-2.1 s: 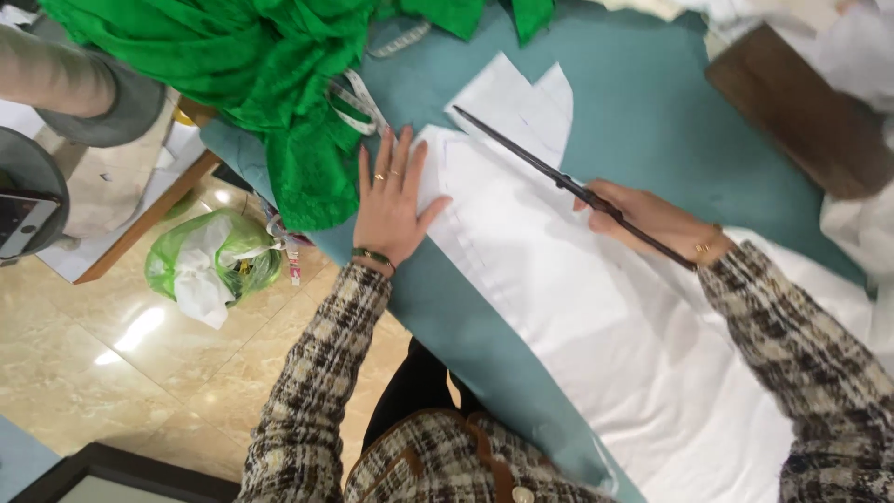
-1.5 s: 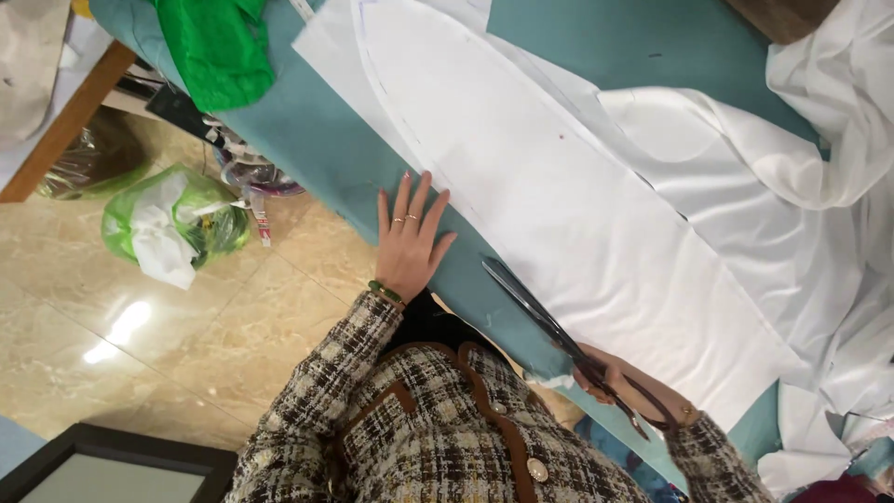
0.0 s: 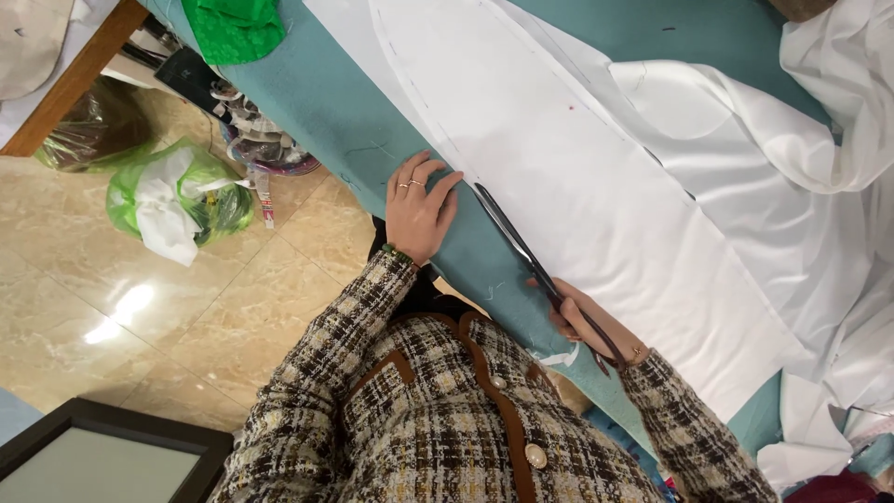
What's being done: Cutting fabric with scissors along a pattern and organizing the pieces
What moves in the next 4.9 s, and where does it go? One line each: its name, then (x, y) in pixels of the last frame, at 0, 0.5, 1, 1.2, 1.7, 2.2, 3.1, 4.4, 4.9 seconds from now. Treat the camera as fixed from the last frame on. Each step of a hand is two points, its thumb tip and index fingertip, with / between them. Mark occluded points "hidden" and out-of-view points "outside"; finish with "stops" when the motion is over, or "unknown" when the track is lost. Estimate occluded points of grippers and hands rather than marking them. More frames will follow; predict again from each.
large black tailor's scissors: (548, 284) (548, 272) (550, 269) (551, 270) (550, 267) (557, 272) (557, 287) (537, 271) (536, 263)
left hand: (452, 189)/(460, 174) (453, 188)/(459, 173) (454, 189)/(458, 174) (453, 189)/(458, 174) (453, 189)/(456, 173) (463, 190)/(457, 175) (462, 188)/(457, 187) (459, 170)/(459, 165) (469, 190)/(454, 184)
right hand: (569, 298)/(527, 288) (564, 287)/(535, 277) (563, 283)/(538, 279) (564, 282)/(539, 280) (563, 277)/(536, 278) (571, 281)/(540, 289) (576, 296)/(539, 302) (561, 279)/(520, 280) (555, 271)/(517, 275)

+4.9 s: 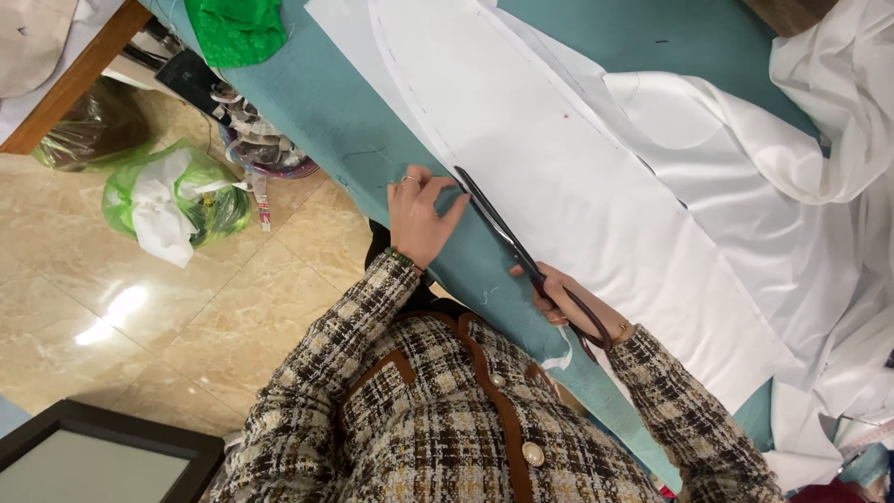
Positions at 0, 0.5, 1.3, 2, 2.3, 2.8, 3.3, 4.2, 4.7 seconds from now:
large black tailor's scissors: (531, 265) (534, 265) (533, 266) (536, 270) (517, 247) (508, 236) (497, 219) (470, 178) (457, 162)
left hand: (465, 192)/(451, 186) (464, 194)/(452, 193) (450, 186)/(448, 193) (447, 188)/(444, 193) (447, 187)/(445, 193) (445, 192)/(443, 196) (445, 192)/(442, 196) (437, 194)/(436, 197) (431, 195)/(430, 199)
right hand: (549, 274)/(512, 277) (547, 272)/(516, 275) (540, 266)/(515, 278) (550, 269)/(515, 279) (526, 243)/(498, 263) (516, 237)/(491, 251) (502, 217)/(486, 241) (474, 173)/(463, 203) (456, 155)/(449, 187)

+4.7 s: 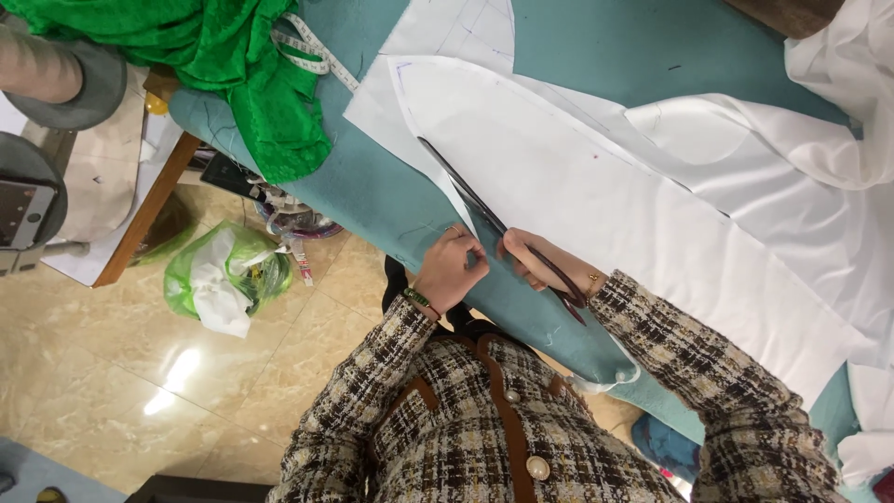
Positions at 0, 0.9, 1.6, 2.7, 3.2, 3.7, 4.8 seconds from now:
large black tailor's scissors: (503, 231) (456, 206) (431, 199) (424, 253) (618, 350) (825, 439) (850, 429)
white fabric sleeve piece: (615, 235) (615, 235) (615, 235) (615, 235) (611, 244) (606, 246) (650, 289)
tapered white fabric offcut: (398, 140) (395, 135) (384, 123) (351, 94) (350, 78) stops
left hand: (481, 261)/(480, 263) (448, 270)/(444, 270) (367, 121)/(360, 101) (300, 69)/(299, 69) (428, 104)/(408, 69) (466, 97)/(456, 106) (645, 265)/(636, 255)
right hand: (505, 229)/(496, 251) (458, 206)/(452, 243) (437, 199)/(419, 230) (414, 272)/(422, 271) (599, 363)/(598, 356) (794, 435)/(807, 452) (724, 340)/(741, 323)

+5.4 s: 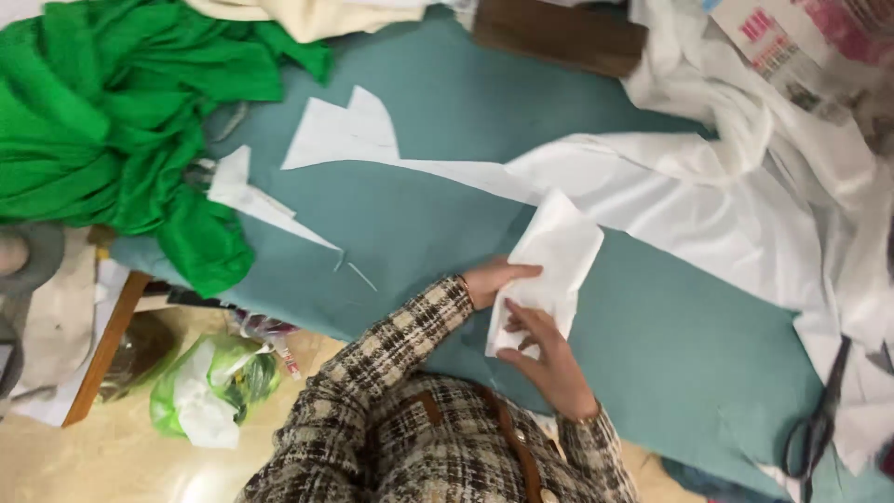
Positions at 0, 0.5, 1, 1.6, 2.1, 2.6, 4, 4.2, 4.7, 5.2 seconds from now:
large black tailor's scissors: (824, 415) (824, 415) (824, 415) (833, 397) (881, 353) (861, 335) stops
white fabric sleeve piece: (548, 272) (96, 20) hidden hidden hidden hidden (209, 61) (209, 61) (209, 61) hidden
large white fabric sheet: (712, 203) (712, 203) (712, 203) (755, 210) (609, 210) (462, 210) (530, 345) (534, 313) (551, 261) (570, 199)
left hand: (543, 272)/(546, 274) (97, 11)/outside (529, 213)/(540, 183) (585, 219)/(584, 218) unknown
right hand: (500, 352)/(506, 300) (534, 324)/(538, 293) (741, 390)/(788, 387) (799, 402)/(821, 415) (837, 371)/(870, 370) (785, 276)/(797, 262) (796, 474)/(760, 440) (780, 367)/(771, 339) unknown

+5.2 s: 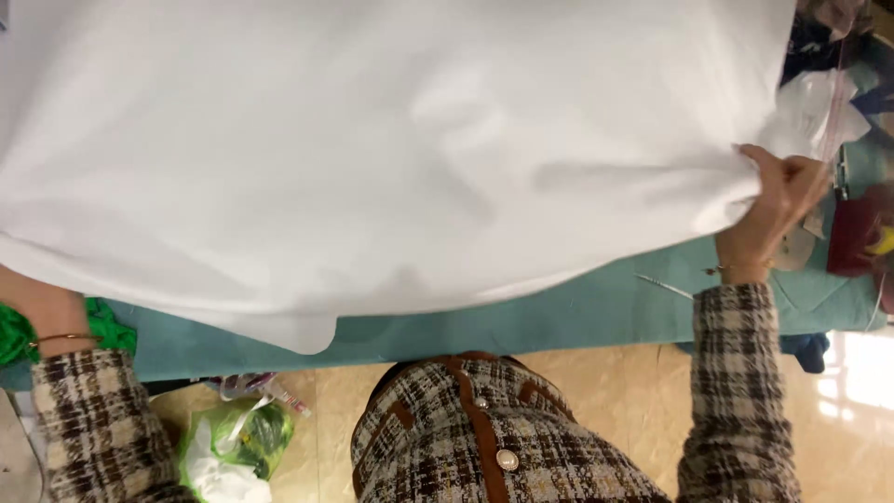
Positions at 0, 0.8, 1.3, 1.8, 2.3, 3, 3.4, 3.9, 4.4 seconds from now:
large white fabric sheet: (391, 161) (422, 180) (424, 209) (406, 205) (418, 239) (409, 199) (409, 201) (416, 207) (458, 181)
left hand: (10, 218)/(27, 185) (229, 338)/(201, 325) (219, 350)/(218, 353) (249, 389)/(248, 373) (147, 432)/(166, 437) (129, 255)/(156, 260) (232, 291)/(205, 291) (122, 206)/(137, 205) (196, 304)/(170, 307)
right hand: (756, 153)/(756, 148) (698, 233)/(697, 218) (687, 289)/(692, 280) (677, 240)/(689, 230) (751, 292)/(738, 293) (744, 174)/(720, 175) (689, 215)/(696, 206) (728, 168)/(732, 149) (720, 252)/(752, 240)

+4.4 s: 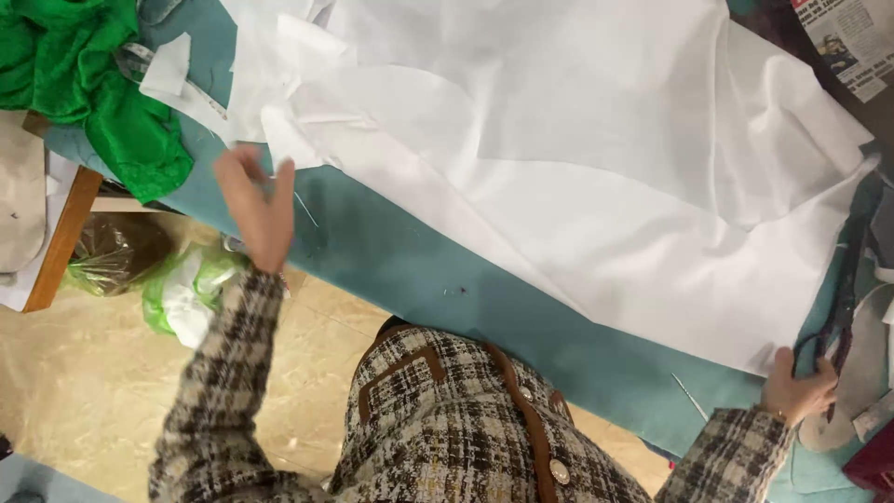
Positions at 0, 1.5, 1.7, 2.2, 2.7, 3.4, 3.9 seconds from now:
large white fabric sheet: (559, 161) (635, 191) (588, 158) (591, 129) (595, 95) (531, 172) (541, 177)
left hand: (295, 164)/(272, 155) (279, 179)/(280, 170) (333, 70)/(323, 84) unknown

